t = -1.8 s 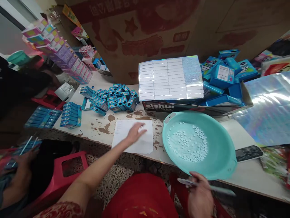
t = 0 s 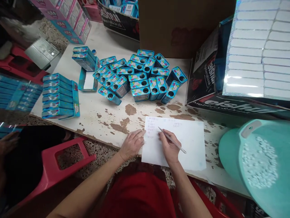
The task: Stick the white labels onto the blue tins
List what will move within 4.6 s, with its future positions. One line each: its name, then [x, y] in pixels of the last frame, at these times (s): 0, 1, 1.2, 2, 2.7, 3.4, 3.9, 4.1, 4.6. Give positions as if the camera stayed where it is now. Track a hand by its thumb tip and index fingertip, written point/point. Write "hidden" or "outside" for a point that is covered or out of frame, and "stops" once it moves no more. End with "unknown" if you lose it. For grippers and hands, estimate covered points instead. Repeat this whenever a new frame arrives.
slim silver pen: [172, 140] [168, 137] [167, 137] [168, 138] [171, 138] [175, 132] [168, 133] [167, 134] [166, 134]
right hand: [162, 133]/[163, 131] [158, 128]/[159, 132] [158, 129]/[159, 131] [159, 129]/[159, 132] [161, 130]/[161, 132] [163, 126]/[164, 128] [158, 126]/[159, 128] stops

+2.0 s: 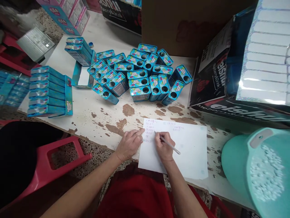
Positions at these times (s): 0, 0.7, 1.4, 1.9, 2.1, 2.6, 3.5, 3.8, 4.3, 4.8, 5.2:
slim silver pen: [168, 143] [171, 143] [176, 137] [168, 138] [167, 139] [166, 139] [165, 138] [165, 139] [165, 138] [217, 191] hidden
left hand: [141, 141]/[142, 139] [141, 140]/[142, 139] [141, 140]/[141, 139] [141, 140]/[141, 138] [141, 140]/[141, 138] [141, 140]/[142, 138] [141, 140]/[141, 138] [141, 140]/[141, 138] [141, 139]/[141, 138] [139, 144]/[141, 143] outside
right hand: [158, 132]/[158, 136] [160, 133]/[160, 136] [162, 130]/[164, 131] [157, 129]/[159, 131] [156, 130]/[158, 133] [156, 130]/[157, 133] [155, 130]/[157, 133] [157, 130]/[158, 133] [156, 130]/[158, 133] [193, 174]/[189, 167] unknown

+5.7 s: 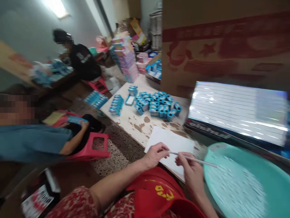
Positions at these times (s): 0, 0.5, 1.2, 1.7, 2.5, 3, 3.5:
slim silver pen: [191, 159] [186, 159] [203, 166] [206, 174] [196, 164] [184, 156] [186, 154]
left hand: [169, 153]/[168, 152] [168, 157]/[168, 156] [181, 163]/[179, 161] [186, 170]/[183, 169] [178, 158]/[177, 159] [168, 153]/[168, 153] [154, 140]/[150, 138]

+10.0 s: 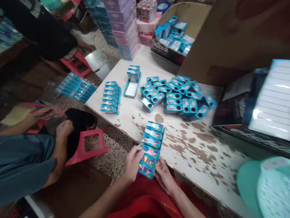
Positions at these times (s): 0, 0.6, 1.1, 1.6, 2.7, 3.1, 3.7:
display tray of blue tins: [151, 149] [194, 155] [193, 155] [193, 155] [203, 162] [203, 163] [193, 155]
left hand: [143, 151]/[142, 154] [188, 154]/[186, 155] [184, 157]/[184, 157] [187, 154]/[188, 154] [195, 162]/[188, 160] [187, 169]/[183, 168] [182, 153]/[181, 153]
right hand: [155, 164]/[153, 158] [208, 167]/[205, 161] [189, 154]/[185, 153] [188, 152]/[185, 151] [214, 169]/[205, 153] [204, 177]/[199, 178] [195, 156]/[192, 161]

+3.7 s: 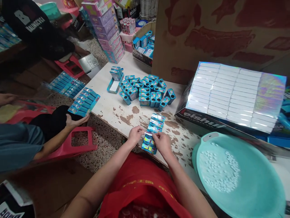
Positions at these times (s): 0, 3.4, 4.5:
display tray of blue tins: [153, 133] [93, 100] [94, 94]
left hand: [145, 131]/[145, 132] [90, 92]/[87, 92] [76, 72]/[75, 70]
right hand: [154, 134]/[153, 138] [91, 98]/[102, 96] [94, 105]/[101, 97]

